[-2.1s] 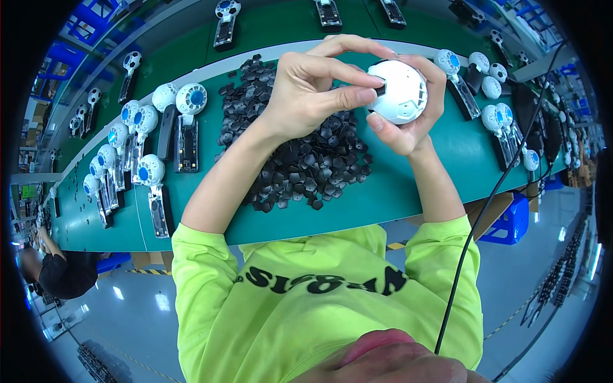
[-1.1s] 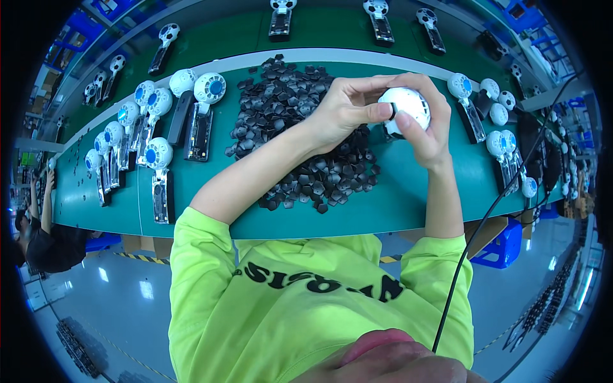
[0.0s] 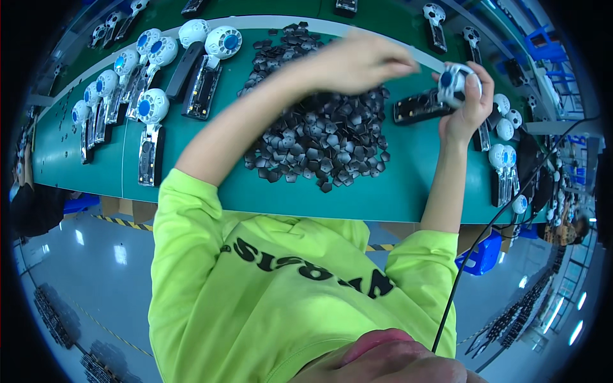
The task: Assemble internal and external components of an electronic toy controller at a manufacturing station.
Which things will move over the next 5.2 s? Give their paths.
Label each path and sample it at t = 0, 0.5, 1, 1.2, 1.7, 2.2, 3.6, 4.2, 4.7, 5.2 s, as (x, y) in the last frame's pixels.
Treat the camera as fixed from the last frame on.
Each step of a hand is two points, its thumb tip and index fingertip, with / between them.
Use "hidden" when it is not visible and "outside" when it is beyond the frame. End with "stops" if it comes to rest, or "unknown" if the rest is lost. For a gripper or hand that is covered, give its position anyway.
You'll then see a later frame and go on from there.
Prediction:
soccer-ball toy with black handle: (441, 98) (431, 84) (415, 94) (415, 96) (408, 101) (411, 105) (409, 128) (403, 53) (452, 87) (434, 76)
black pentagon piece: hidden hidden hidden hidden (379, 86) (389, 97) hidden hidden hidden hidden
left hand: (404, 72)/(412, 71) (324, 96)/(324, 88) (348, 99)/(344, 93) (356, 86)/(352, 81) (368, 83)/(372, 78) (382, 97)/(382, 97) (395, 118)/(416, 84) (380, 31)/(371, 30) (349, 118)/(350, 110) (347, 78)/(352, 74)
right hand: (457, 76)/(458, 64) (447, 66)/(437, 63) (431, 67)/(406, 64) (430, 68)/(401, 64) (420, 71)/(389, 70) (417, 77)/(393, 68) (400, 116)/(376, 82) (466, 101)/(422, 66) (451, 73)/(418, 60) (405, 65)/(392, 63)

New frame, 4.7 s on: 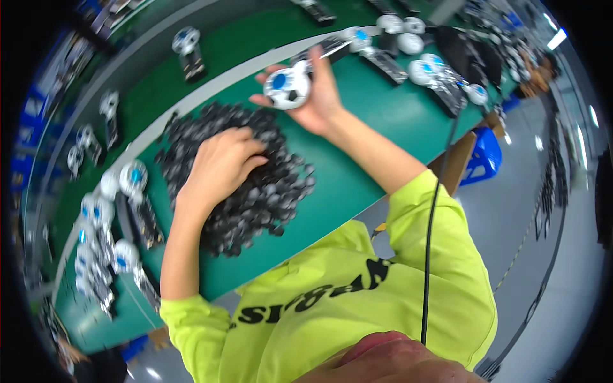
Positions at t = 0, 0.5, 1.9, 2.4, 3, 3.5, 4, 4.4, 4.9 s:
soccer-ball toy with black handle: (305, 71) (289, 71) (301, 104) (289, 92) (276, 82) (275, 86) (273, 20) (237, 24) (237, 24)
soccer-ball toy with black handle: (372, 53) (372, 53) (372, 53) (372, 53) (372, 53) (372, 53) (372, 53) (372, 47) (304, 61)
left hand: (259, 161)/(255, 153) (232, 132)/(234, 125) (280, 131)/(260, 89) (277, 127)/(257, 100) (225, 95)/(230, 82) (256, 129)/(250, 91) (240, 130)/(234, 128) (238, 131)/(231, 125) (245, 115)/(242, 110)
right hand: (311, 49)/(277, 63) (267, 80)/(261, 83) (254, 137)/(253, 112) (249, 127)/(248, 104) (271, 76)/(257, 81) (269, 104)/(252, 82) (282, 30)/(288, 21) (348, 36)/(373, 23) (300, 45)/(295, 38)

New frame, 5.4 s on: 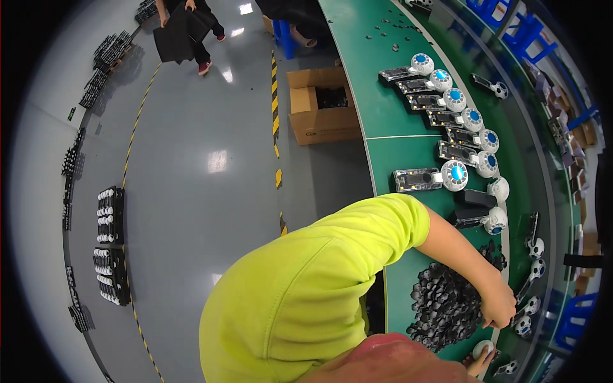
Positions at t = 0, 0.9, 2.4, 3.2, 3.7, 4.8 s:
soccer-ball toy with black handle: (485, 351) (493, 345) (504, 350) (498, 352) (501, 332) (508, 306)
black pentagon piece: hidden hidden (482, 333) (475, 337) hidden (491, 289)
left hand: (482, 327)/(486, 323) (485, 305)/(487, 302) (484, 325)/(486, 329) (476, 335)/(487, 332) (470, 333)/(491, 315) (459, 267)/(463, 268)
right hand: (493, 356)/(499, 354) (490, 354)/(495, 341) (480, 330)/(498, 334) (476, 331)/(495, 339) (474, 318)/(488, 322) (480, 288)/(500, 290)

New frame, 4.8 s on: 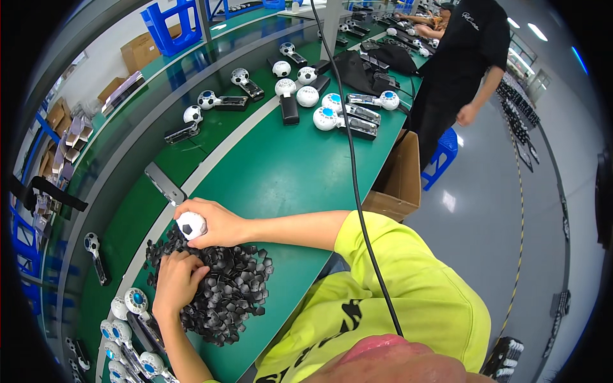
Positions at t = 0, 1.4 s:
soccer-ball toy with black handle: (179, 204) (161, 221)
black pentagon piece: (187, 229) (179, 240)
left hand: (202, 276)/(200, 270) (172, 270)/(166, 271)
right hand: (196, 242)/(179, 219) (183, 266)/(160, 228)

